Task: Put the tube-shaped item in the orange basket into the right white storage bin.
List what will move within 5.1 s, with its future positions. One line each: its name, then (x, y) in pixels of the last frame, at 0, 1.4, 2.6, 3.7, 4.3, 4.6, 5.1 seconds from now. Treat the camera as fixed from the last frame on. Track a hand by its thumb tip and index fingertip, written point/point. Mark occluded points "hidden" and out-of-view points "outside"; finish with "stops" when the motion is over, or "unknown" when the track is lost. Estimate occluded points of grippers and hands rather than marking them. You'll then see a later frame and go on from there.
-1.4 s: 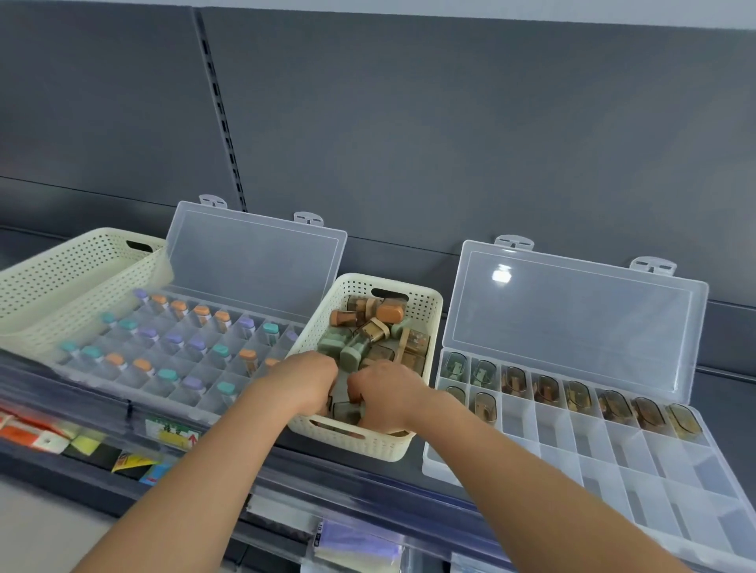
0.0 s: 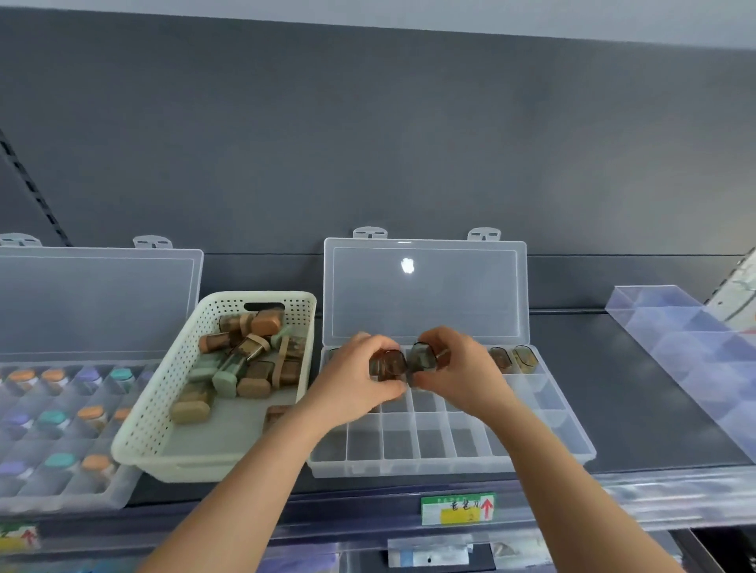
reddish-brown pencil sharpener: (387, 365) (396, 398) stops
green pencil sharpener: (421, 358) (421, 395) stops
tan pencil sharpener: (193, 403) (193, 403) (223, 389) (367, 347) (465, 374) (467, 382) (462, 391)
brown pencil sharpener: hidden hidden (251, 393) (405, 341) (491, 371) (490, 386) (486, 392)
left hand: (405, 379)/(400, 344) (388, 378)/(388, 352) (251, 411)/(237, 366) (395, 374)/(385, 326) (478, 388)/(465, 348) (475, 398)/(466, 358) (473, 395)/(463, 364)
right hand: (411, 375)/(416, 342) (394, 375)/(401, 367) (249, 387)/(238, 388) (392, 359)/(396, 323) (487, 387)/(485, 361) (486, 401)/(487, 378) (481, 396)/(475, 374)

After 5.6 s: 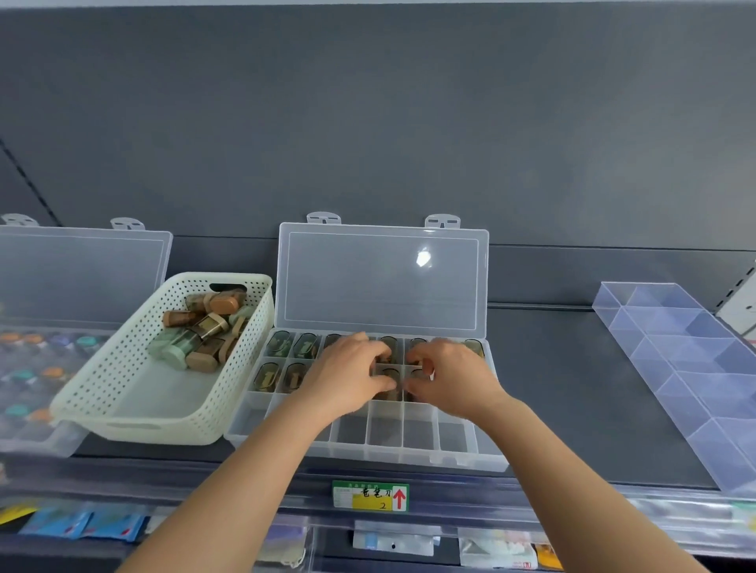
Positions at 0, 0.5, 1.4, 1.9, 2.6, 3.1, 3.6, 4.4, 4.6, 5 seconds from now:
green pencil sharpener: hidden hidden (181, 314) (259, 303) (421, 345) (450, 369) (445, 386) stops
light brown pencil sharpener: hidden hidden (205, 316) (292, 308) (464, 343) (486, 377) (479, 386) stops
left hand: (400, 375)/(395, 344) (220, 338)/(228, 321) (188, 326)/(192, 300) (272, 308)/(277, 283) (434, 357)/(434, 316) (461, 381)/(465, 344) (458, 390)/(456, 358) (246, 328)/(255, 319) (184, 336)/(201, 325) (158, 338)/(176, 335)
right hand: (402, 377)/(405, 362) (255, 344)/(255, 326) (187, 336)/(201, 297) (264, 322)/(289, 287) (445, 362)/(456, 322) (472, 399)/(477, 358) (473, 390)/(473, 368) (321, 331)/(318, 311) (248, 327)/(248, 313) (231, 339)/(236, 335)

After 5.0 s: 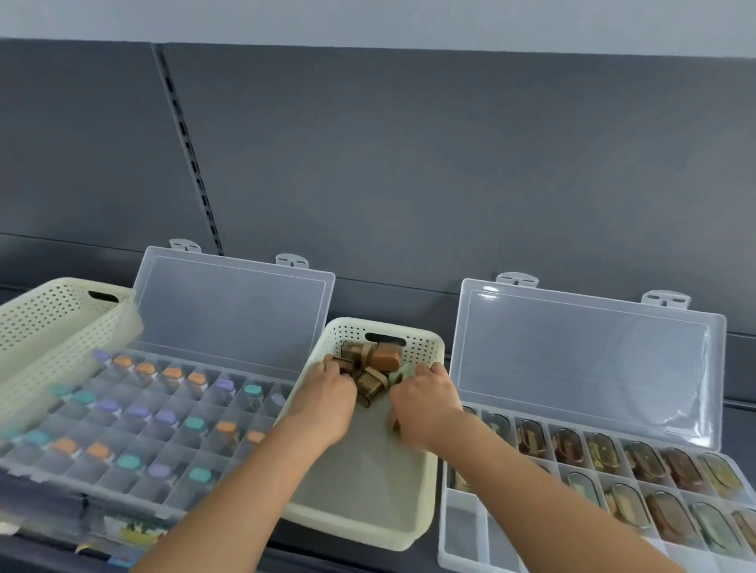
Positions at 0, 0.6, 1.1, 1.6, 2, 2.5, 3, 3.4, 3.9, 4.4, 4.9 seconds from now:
green pencil sharpener: (346, 393) (367, 385) (459, 438) (473, 503) (471, 525) (467, 525) stops
brown pencil sharpener: (398, 418) (408, 387) (513, 454) (526, 525) (516, 537) (515, 538) (504, 541) stops
orange-brown pencil sharpener: (336, 378) (336, 378) (336, 378) (336, 378) (336, 378) (336, 378) (343, 377) (349, 376) (357, 375) (470, 419) (581, 546)
tan pencil sharpener: (371, 384) (371, 384) (371, 384) (371, 384) (371, 384) (371, 384) (371, 384) (375, 379) (381, 373) (510, 418) (626, 550)
left hand: (328, 395)/(339, 390) (389, 407)/(378, 376) (478, 455)/(474, 402) (509, 553)/(476, 470) (511, 565)/(470, 497) (488, 536)/(477, 484) (373, 408)/(375, 402) (335, 378)/(343, 374) (353, 393)/(351, 382) (478, 440)/(473, 383) (585, 563)/(581, 498)
right hand: (407, 407)/(405, 400) (400, 380)/(400, 368) (508, 450)/(510, 414) (511, 530)/(503, 480) (507, 541)/(496, 489) (493, 535)/(488, 486) (417, 439)/(415, 409) (378, 404)/(365, 382) (374, 387)/(382, 368) (495, 436)/(501, 394) (616, 568)/(603, 501)

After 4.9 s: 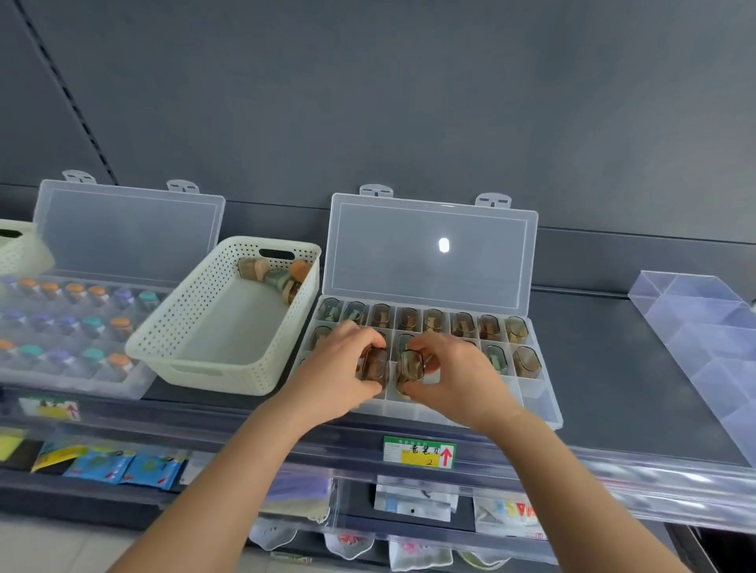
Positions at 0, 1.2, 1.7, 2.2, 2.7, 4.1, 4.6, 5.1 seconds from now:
orange-brown pencil sharpener: (374, 365) (367, 380) stops
tan pencil sharpener: (410, 367) (399, 386) stops
light brown pencil sharpener: (252, 268) (252, 268) (255, 264) (259, 260) (264, 255) (437, 388) (436, 386) (439, 395)
orange-brown pencil sharpener: (299, 271) (299, 271) (307, 272) (317, 273) (328, 275) (462, 386) (462, 386) hidden
left hand: (383, 380)/(388, 339) (346, 330)/(350, 308) (246, 288)/(254, 263) (241, 269)/(253, 263) (273, 263)/(264, 245) (444, 388)/(452, 369) (452, 386)/(450, 358) (355, 314)/(360, 303)
right hand: (400, 378)/(404, 340) (363, 347)/(364, 321) (280, 278)/(291, 270) (290, 266)/(294, 264) (297, 256)/(301, 235) (457, 404)/(469, 367) (461, 390)/(460, 367) (394, 345)/(394, 327)

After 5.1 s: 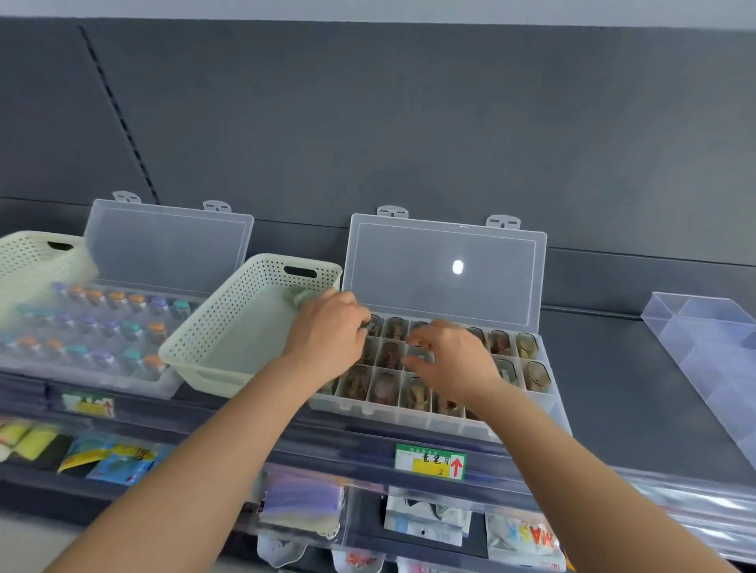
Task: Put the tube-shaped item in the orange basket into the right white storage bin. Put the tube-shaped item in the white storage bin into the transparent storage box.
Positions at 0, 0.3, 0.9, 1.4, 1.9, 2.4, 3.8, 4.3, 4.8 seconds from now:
green pencil sharpener: (298, 297) (297, 297) (297, 298) (295, 272) (460, 352) (521, 395) hidden (491, 402) (491, 402)
tan pencil sharpener: (309, 310) (309, 310) (304, 307) (326, 281) (491, 339) (555, 394) (545, 412) stops
cream perforated basket: (254, 325) (254, 325) (254, 325) (254, 325) (254, 325) (254, 325) (254, 325) (262, 328) (245, 297)
left hand: (369, 323)/(374, 313) (292, 309)/(297, 302) (287, 300)/(294, 296) (307, 289)/(300, 259) (467, 357)/(469, 308) (530, 410)/(526, 364) (353, 336)/(352, 313) (203, 323)/(202, 300) (167, 288)/(183, 272)
right hand: (404, 353)/(405, 337) (319, 311)/(325, 297) (317, 303)/(319, 301) (322, 292)/(328, 263) (487, 345)/(492, 314) (545, 401)/(540, 373) (407, 358)/(409, 328) (290, 324)/(313, 313) (299, 297)/(307, 269)

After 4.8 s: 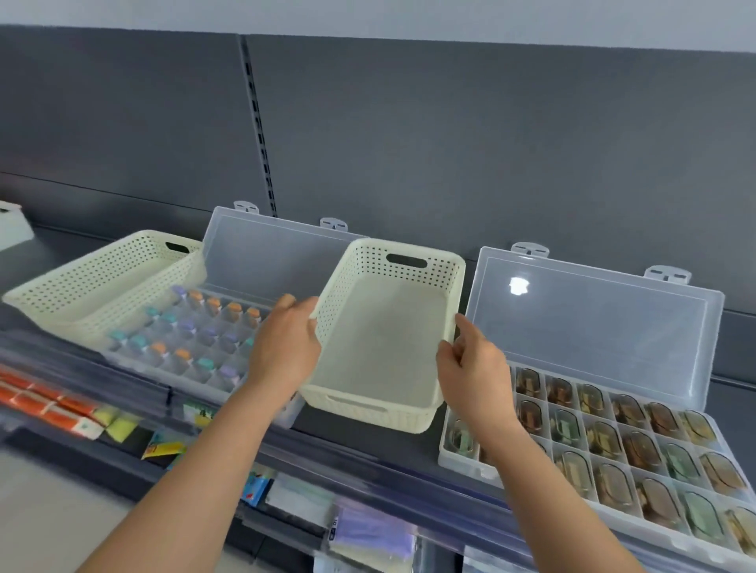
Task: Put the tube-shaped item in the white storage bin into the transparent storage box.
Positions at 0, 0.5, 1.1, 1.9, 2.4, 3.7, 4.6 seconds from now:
cream perforated basket: (384, 334) (264, 317) (15, 298) (53, 246) (62, 265) outside outside
white perforated basket of clear tape rolls: (12, 225) (12, 225) (12, 225) (12, 225) (12, 225) (12, 225) outside
left hand: (306, 316)/(318, 299) (161, 307)/(182, 277) outside outside/(14, 238) (38, 251)/(37, 259) outside outside
right hand: (446, 343)/(451, 311) (348, 316)/(335, 294) (107, 288)/(119, 258) (116, 242)/(108, 239) (120, 277)/(141, 259) outside outside

